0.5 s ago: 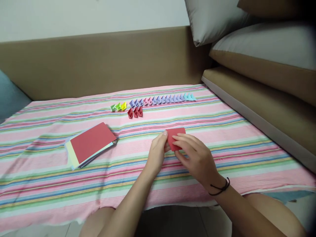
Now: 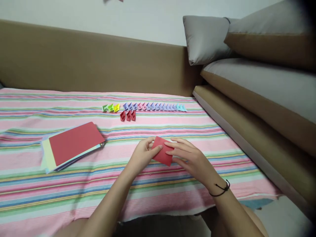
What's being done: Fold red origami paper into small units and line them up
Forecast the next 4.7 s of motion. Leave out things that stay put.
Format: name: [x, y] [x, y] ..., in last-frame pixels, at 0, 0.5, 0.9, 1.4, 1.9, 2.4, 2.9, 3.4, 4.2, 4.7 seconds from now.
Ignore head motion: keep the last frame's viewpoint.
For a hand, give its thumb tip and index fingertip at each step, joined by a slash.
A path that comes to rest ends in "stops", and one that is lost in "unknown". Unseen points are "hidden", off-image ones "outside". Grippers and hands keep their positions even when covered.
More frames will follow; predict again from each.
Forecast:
folded red origami paper: [163, 151] [165, 158] [164, 159] [165, 161] [171, 155] [174, 158] [174, 157] [172, 153] stops
left hand: [166, 145]/[166, 144] [166, 154]/[168, 148] [164, 152]/[170, 146] [167, 147]/[172, 148] [172, 149]/[169, 132] [171, 146]/[172, 139] [170, 146]/[173, 140] [168, 143]/[171, 138] stops
right hand: [174, 157]/[166, 153] [174, 163]/[168, 155] [174, 163]/[169, 159] [177, 158]/[172, 158] [178, 149]/[176, 151] [178, 146]/[178, 148] [179, 145]/[178, 147] [175, 147]/[177, 139] [171, 149]/[171, 142] [171, 150]/[171, 144]

